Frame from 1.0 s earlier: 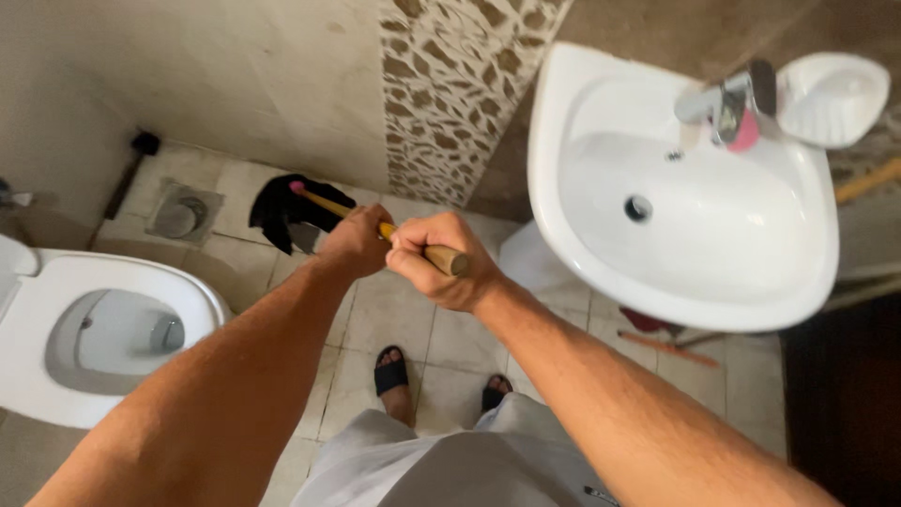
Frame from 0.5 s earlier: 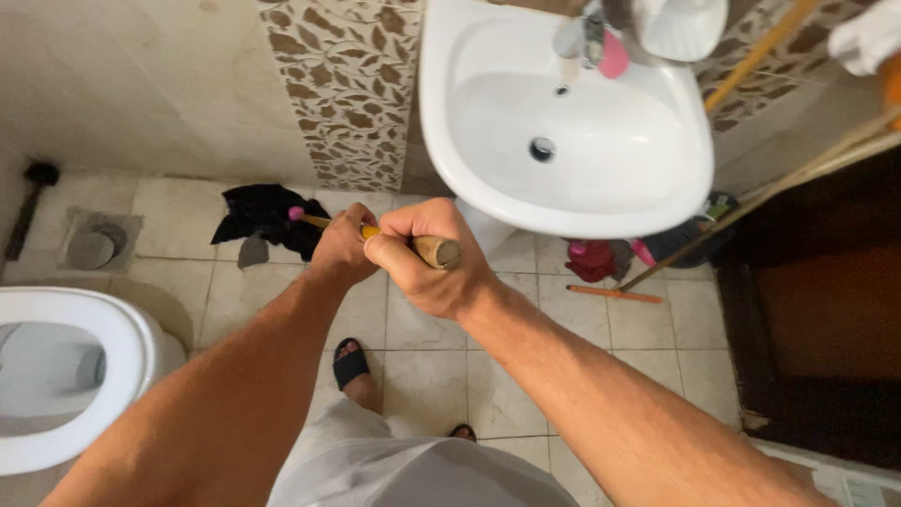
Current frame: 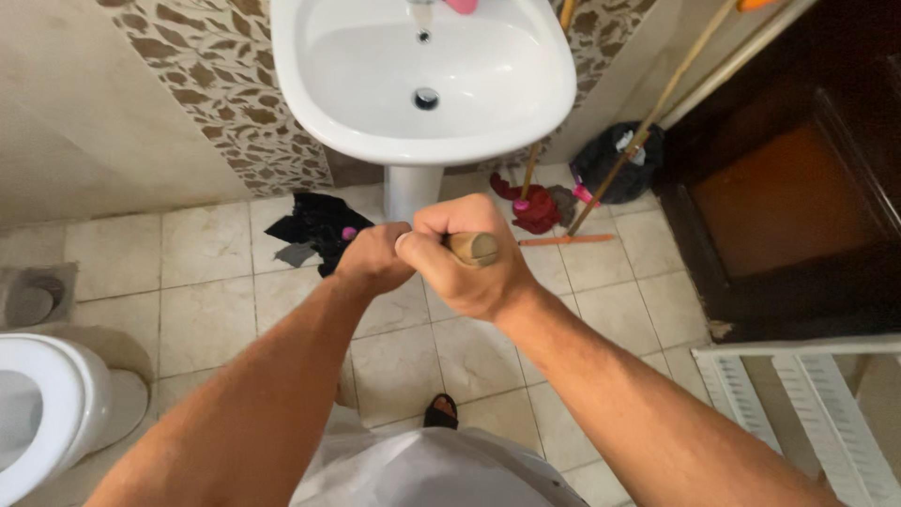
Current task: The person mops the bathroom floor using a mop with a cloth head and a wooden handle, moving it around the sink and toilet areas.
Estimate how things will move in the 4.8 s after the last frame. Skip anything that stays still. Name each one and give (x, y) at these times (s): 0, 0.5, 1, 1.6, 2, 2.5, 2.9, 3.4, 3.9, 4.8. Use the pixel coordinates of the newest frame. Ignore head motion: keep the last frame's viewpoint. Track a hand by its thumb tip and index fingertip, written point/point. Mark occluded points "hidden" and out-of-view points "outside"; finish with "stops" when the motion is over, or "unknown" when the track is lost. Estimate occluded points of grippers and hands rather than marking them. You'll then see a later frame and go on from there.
wooden-handled mop with black cloth head: (352, 234) (257, 233) (38, 199) (90, 245) (299, 272) (312, 316) (130, 258) outside (166, 294) (319, 293)
left hand: (427, 245)/(415, 245) (369, 251)/(357, 249) (174, 238)/(167, 233) (228, 261)/(221, 259) (388, 298)/(376, 298) (402, 338)/(394, 317) (251, 286)/(248, 275) (124, 298)/(124, 289) (288, 303)/(285, 295) (406, 315)/(405, 310)
right hand: (410, 243)/(444, 270) (344, 211)/(355, 245) (115, 214)/(119, 232) (164, 236)/(170, 265) (364, 332)/(377, 365) (449, 338)/(450, 376) (202, 268)/(201, 296) (35, 253)/(49, 280) (267, 279)/(280, 313) (403, 311)/(415, 371)

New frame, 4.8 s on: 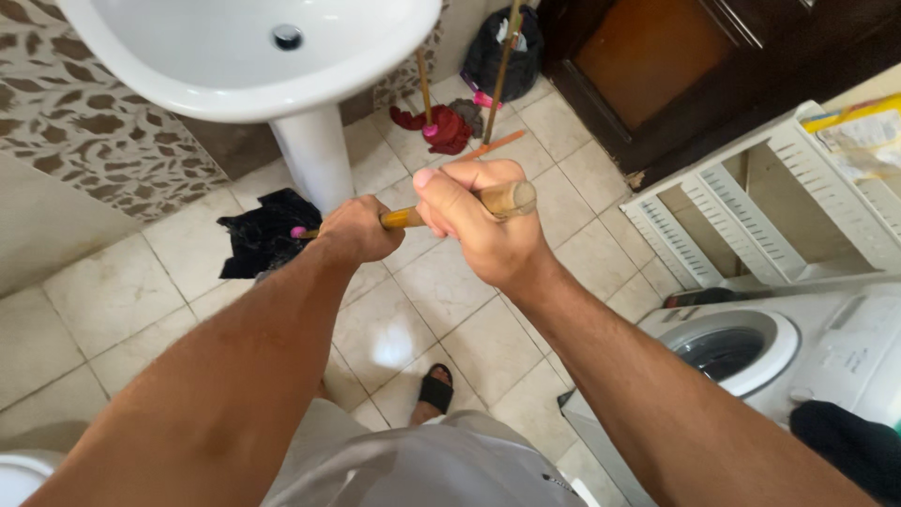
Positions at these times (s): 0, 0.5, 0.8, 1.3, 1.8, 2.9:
wooden-handled mop with black cloth head: (311, 234) (160, 174) (113, 213) (213, 281) (428, 259) (239, 320)
left hand: (396, 233)/(390, 232) (272, 219)/(264, 213) (246, 240)/(240, 238) (326, 279)/(317, 266) (489, 268)/(479, 255) (337, 297)/(324, 285)
right hand: (425, 177)/(460, 230) (184, 199)/(232, 237) (199, 210)/(223, 252) (358, 213)/(390, 265) (585, 238)/(613, 289) (381, 235)/(421, 267)

